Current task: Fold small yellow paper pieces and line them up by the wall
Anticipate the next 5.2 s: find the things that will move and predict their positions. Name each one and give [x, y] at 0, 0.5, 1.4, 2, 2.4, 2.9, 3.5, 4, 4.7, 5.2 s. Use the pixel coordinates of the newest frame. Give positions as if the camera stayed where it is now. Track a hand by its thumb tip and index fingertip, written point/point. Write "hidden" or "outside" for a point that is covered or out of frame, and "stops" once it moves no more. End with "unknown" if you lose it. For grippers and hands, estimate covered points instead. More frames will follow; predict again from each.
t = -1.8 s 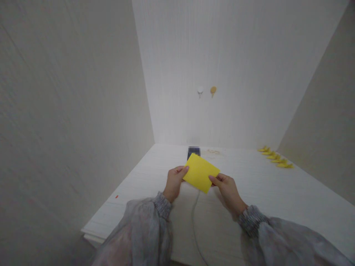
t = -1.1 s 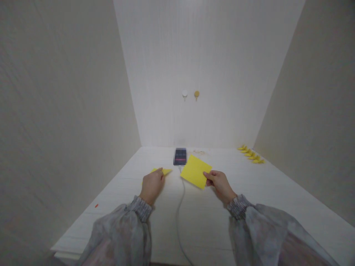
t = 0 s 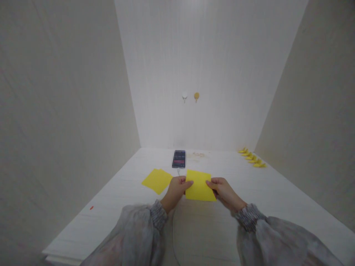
yellow paper sheet: [200, 185] [200, 187] [199, 191] [202, 192] [204, 189] [204, 194] [204, 196] stops
left hand: [194, 180]/[195, 182] [195, 183]/[197, 182] [191, 179]/[196, 180] [198, 191]/[194, 173] [198, 186]/[190, 173] [198, 187]/[192, 174] [198, 187]/[195, 185] stops
right hand: [206, 181]/[209, 189] [204, 186]/[199, 186] [205, 188]/[199, 183] [204, 184]/[199, 181] [205, 180]/[200, 183] [202, 182]/[198, 182] [201, 184]/[201, 187] [201, 184]/[201, 186] [201, 184]/[201, 187] [203, 181]/[202, 189]

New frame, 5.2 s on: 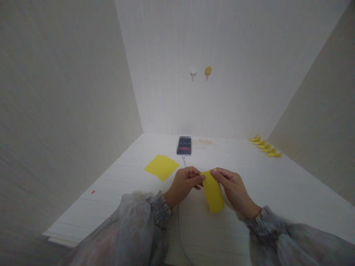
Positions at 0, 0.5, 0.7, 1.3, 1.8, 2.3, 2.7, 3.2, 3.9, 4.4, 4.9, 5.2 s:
left hand: [206, 176]/[202, 178] [208, 179]/[204, 180] [207, 179]/[204, 179] [207, 178]/[203, 179] [206, 176]/[203, 179] [207, 177]/[202, 178] [207, 178]/[202, 178] [205, 176]/[204, 178] [202, 171]/[200, 175] [204, 174]/[202, 177] [200, 170]/[199, 173] [203, 174]/[200, 175]
right hand: [212, 171]/[211, 180] [214, 171]/[213, 181] [213, 171]/[212, 180] [213, 170]/[213, 180] [213, 170]/[213, 180] [213, 171]/[212, 181] [213, 171]/[212, 180] [212, 171]/[212, 181] [211, 171]/[207, 178] [205, 176]/[206, 185] [208, 174]/[209, 184] [206, 177]/[209, 187]

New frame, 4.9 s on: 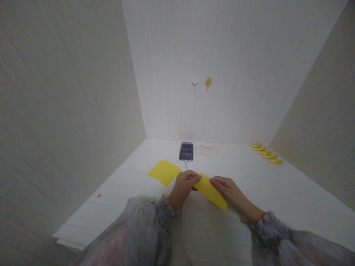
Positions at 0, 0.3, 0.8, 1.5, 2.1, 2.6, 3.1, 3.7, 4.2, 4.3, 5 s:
yellow paper sheet: [211, 192] [209, 196] [205, 183] [207, 179] [208, 174] [207, 182] [207, 188] [208, 182] [208, 183] [208, 183] [211, 195]
left hand: [202, 176]/[200, 179] [204, 180]/[202, 181] [198, 172]/[196, 174] [202, 176]/[199, 175] [202, 174]/[200, 175] [203, 176]/[200, 176] [200, 178]/[201, 176] [203, 178]/[201, 179] [203, 178]/[201, 180] [204, 178]/[203, 181] [208, 188]/[206, 190]
right hand: [210, 180]/[210, 189] [208, 183]/[211, 193] [217, 176]/[217, 186] [211, 180]/[207, 180] [211, 177]/[208, 183] [211, 180]/[205, 182] [213, 182]/[207, 180] [212, 179]/[209, 182] [212, 179]/[211, 186] [212, 179]/[211, 185] [210, 182]/[210, 186]

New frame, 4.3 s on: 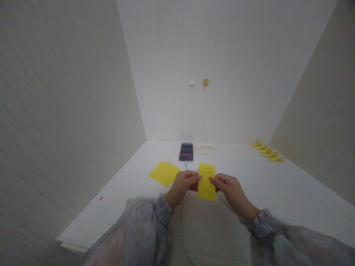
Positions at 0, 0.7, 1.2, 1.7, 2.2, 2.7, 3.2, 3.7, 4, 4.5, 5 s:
yellow paper sheet: [207, 182] [211, 194] [210, 199] [211, 191] [216, 184] [208, 179] [207, 187] [209, 185] [207, 181] [211, 183] [210, 183]
left hand: [202, 177]/[202, 180] [207, 187]/[205, 190] [207, 190]/[204, 192] [208, 187]/[206, 190] [208, 192]/[206, 194] [204, 181]/[202, 183] [201, 178]/[202, 181] [203, 178]/[206, 182] [204, 180]/[203, 179] [208, 185]/[206, 181] [206, 182]/[204, 180]
right hand: [211, 178]/[210, 184] [209, 181]/[210, 185] [212, 176]/[212, 179] [211, 177]/[209, 180] [217, 172]/[216, 175] [209, 178]/[204, 177] [208, 181]/[203, 176] [213, 181]/[204, 175] [216, 180]/[208, 167] [212, 175]/[210, 179] [213, 175]/[211, 179]

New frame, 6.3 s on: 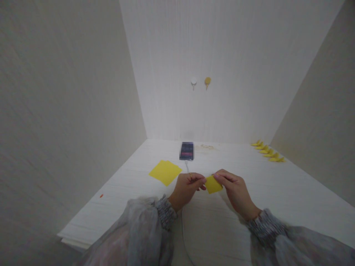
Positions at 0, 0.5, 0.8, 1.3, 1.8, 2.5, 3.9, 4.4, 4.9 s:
yellow paper sheet: [214, 185] [215, 191] [212, 192] [211, 192] [211, 193] [210, 197] [205, 194] [204, 189] [195, 183]
left hand: [206, 179]/[208, 182] [211, 184]/[209, 185] [210, 183]/[208, 186] [207, 182]/[205, 185] [209, 183]/[205, 186] [208, 182]/[206, 187] [204, 181]/[202, 184] [201, 177]/[199, 182] [195, 174]/[193, 180]
right hand: [216, 175]/[215, 181] [214, 178]/[214, 185] [211, 180]/[211, 186] [209, 180]/[208, 186] [210, 181]/[211, 188] [207, 184]/[209, 192] [208, 183]/[208, 190] [212, 181]/[212, 188] [216, 178]/[217, 187]

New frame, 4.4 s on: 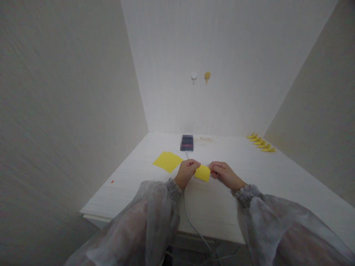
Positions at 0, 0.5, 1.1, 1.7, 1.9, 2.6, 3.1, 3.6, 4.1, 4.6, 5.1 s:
yellow paper sheet: [202, 173] [196, 168] [201, 168] [199, 164] [202, 164] [203, 165] [202, 170] [202, 176] [199, 177] stops
left hand: [200, 164]/[199, 167] [196, 161]/[193, 166] [198, 160]/[195, 166] [195, 158]/[199, 162] [196, 159]/[199, 162] [199, 160]/[201, 165] [199, 165]/[201, 166] [201, 169]/[202, 172] stops
right hand: [209, 167]/[210, 172] [213, 164]/[213, 170] [204, 176]/[201, 162] [204, 169]/[199, 161] [207, 164]/[200, 161] [208, 166]/[204, 165] [210, 163]/[206, 169] [207, 168]/[204, 167] [208, 172]/[202, 171] stops

